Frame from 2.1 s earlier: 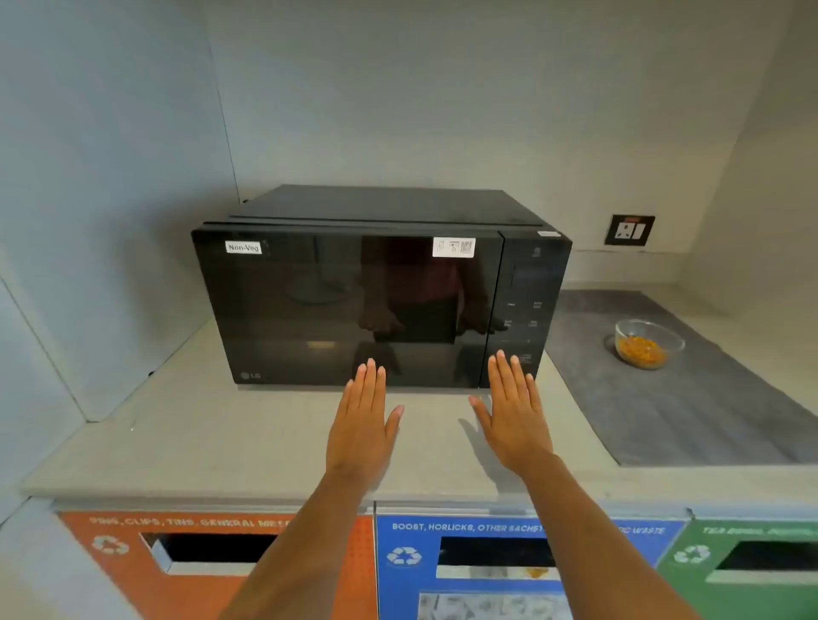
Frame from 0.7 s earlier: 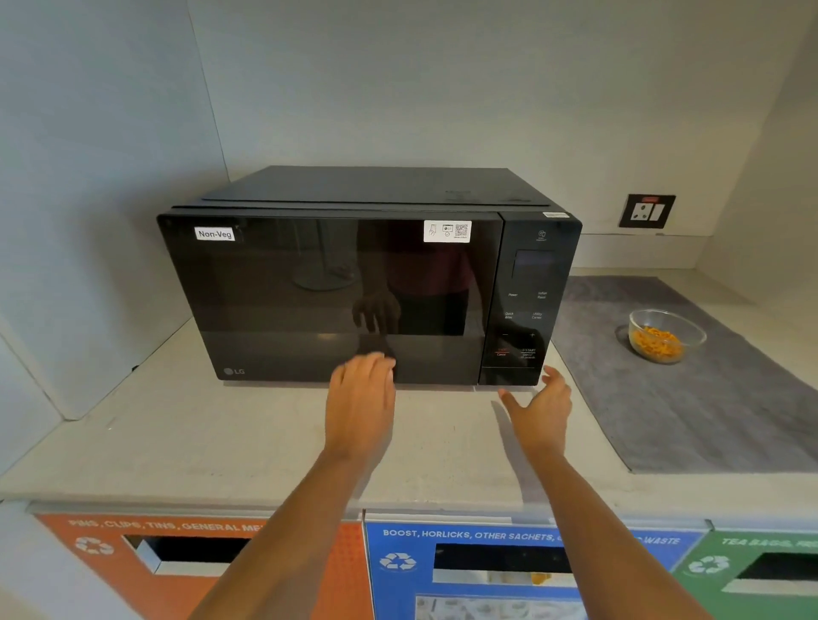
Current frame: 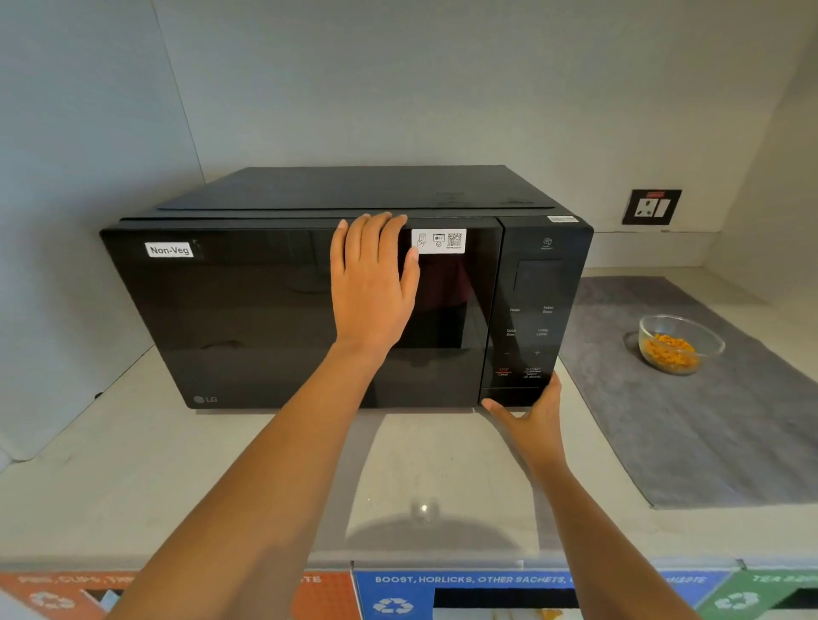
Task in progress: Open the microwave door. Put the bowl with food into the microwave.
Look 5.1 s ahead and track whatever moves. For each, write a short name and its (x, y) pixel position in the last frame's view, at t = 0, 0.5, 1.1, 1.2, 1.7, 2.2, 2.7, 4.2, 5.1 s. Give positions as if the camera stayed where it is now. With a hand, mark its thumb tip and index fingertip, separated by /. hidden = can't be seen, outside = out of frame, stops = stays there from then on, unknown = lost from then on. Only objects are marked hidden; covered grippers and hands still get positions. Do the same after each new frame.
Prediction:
black microwave door: (317, 320) (316, 319) (318, 324) (315, 325) (295, 376) (252, 461) (100, 500) (45, 470) (55, 453)
left hand: (407, 246)/(391, 220) (407, 244)/(390, 220) (409, 245)/(390, 229) (412, 240)/(391, 224) (352, 249)/(370, 264) (234, 294)/(227, 341) (40, 356)/(19, 294) outside (483, 277)/(493, 271)
right hand: (480, 396)/(533, 365) (481, 396)/(527, 368) (483, 409)/(531, 376) (497, 415)/(543, 390) (505, 440)/(521, 413) (507, 442)/(520, 418) (508, 442)/(520, 417) (506, 442)/(520, 417) (674, 362)/(677, 346)

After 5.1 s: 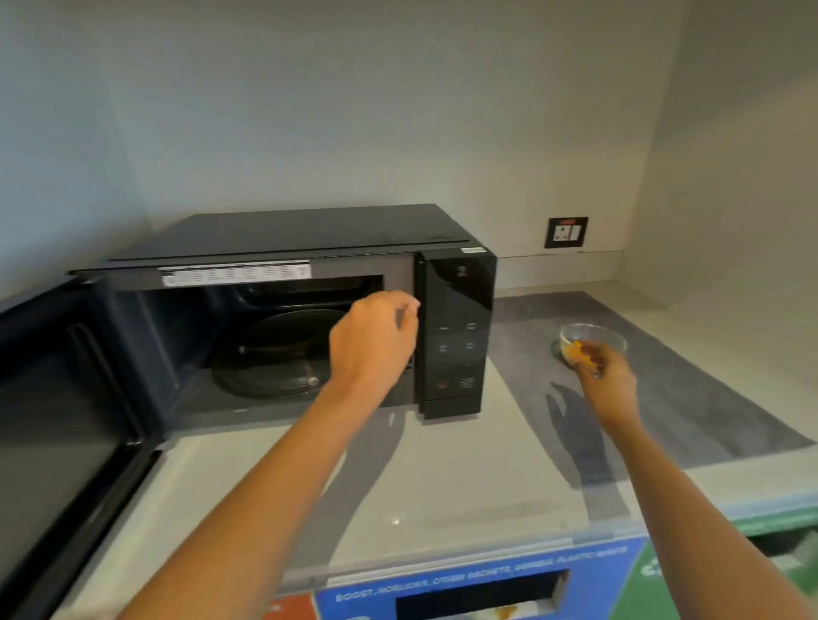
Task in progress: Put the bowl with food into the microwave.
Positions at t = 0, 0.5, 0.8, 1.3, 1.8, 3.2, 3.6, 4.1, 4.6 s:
glass bowl of orange food: (592, 345) (592, 345) (594, 346) (591, 346) (589, 347) (312, 391) (293, 348) (289, 319) (294, 320)
left hand: (409, 301)/(418, 296) (564, 321)/(569, 327) (565, 332)/(569, 344) (569, 330)/(576, 341) (569, 331)/(574, 342) (268, 377)/(297, 381) (261, 340)/(277, 337) (260, 311)/(271, 315) (268, 312)/(279, 315)
right hand: (579, 361)/(581, 347) (606, 364)/(633, 336) (601, 375)/(618, 341) (590, 373)/(612, 337) (591, 381)/(609, 335) (298, 438)/(336, 365) (284, 372)/(315, 324) (279, 332)/(294, 309) (290, 330)/(299, 308)

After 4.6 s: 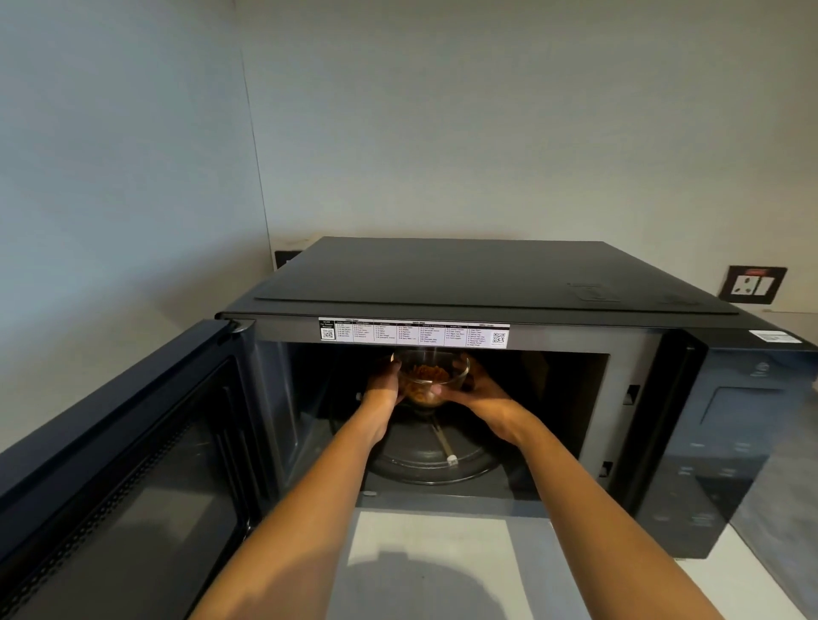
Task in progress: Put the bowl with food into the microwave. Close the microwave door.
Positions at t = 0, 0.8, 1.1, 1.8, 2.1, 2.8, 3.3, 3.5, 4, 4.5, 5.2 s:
black microwave door: (134, 505) (134, 505) (134, 505) (134, 505) (134, 505) (134, 505) (134, 505) (134, 505) (134, 505) outside outside
left hand: (397, 361)/(405, 363) (397, 367)/(401, 372) (396, 368)/(401, 372) (394, 374)/(394, 373) (393, 372)/(398, 373) (392, 373)/(397, 374) (393, 393)/(392, 392) (399, 401)/(408, 398) (353, 392)/(353, 369) (174, 462)/(150, 414) (28, 600)/outside
right hand: (429, 393)/(439, 364) (428, 399)/(437, 374) (426, 404)/(436, 371) (428, 407)/(440, 369) (429, 407)/(442, 370) (429, 409)/(445, 369) (445, 419)/(465, 382) (462, 427)/(467, 399) (531, 506)/(519, 483) outside/(616, 610) outside/(633, 619)

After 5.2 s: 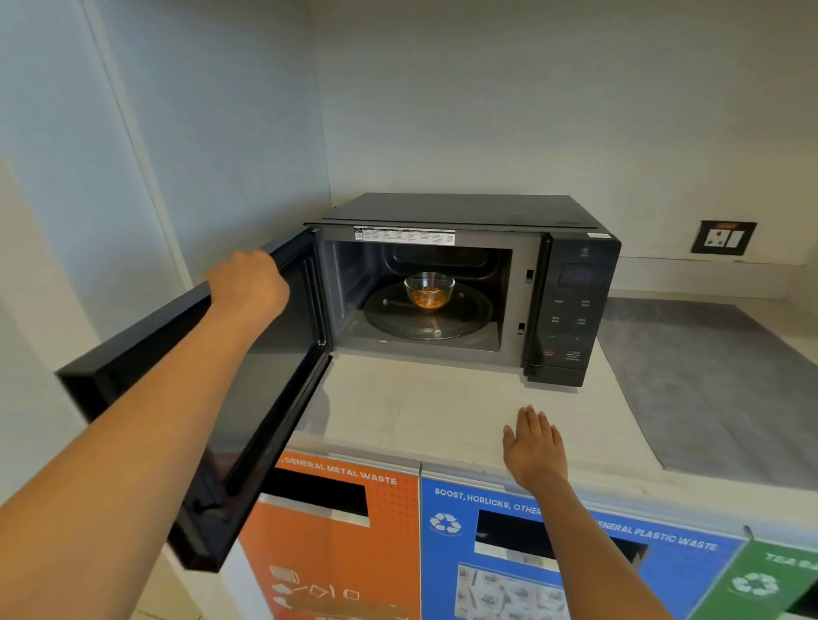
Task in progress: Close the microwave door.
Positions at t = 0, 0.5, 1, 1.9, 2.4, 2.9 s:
black microwave door: (240, 384) (332, 386) (394, 343) (406, 312) stops
left hand: (260, 280)/(258, 293) (335, 253)/(318, 268) (416, 243)/(405, 248) (470, 258)/(435, 228) stops
right hand: (506, 427)/(523, 406) (505, 426)/(521, 404) (521, 405)/(534, 389) (526, 409)/(544, 389) stops

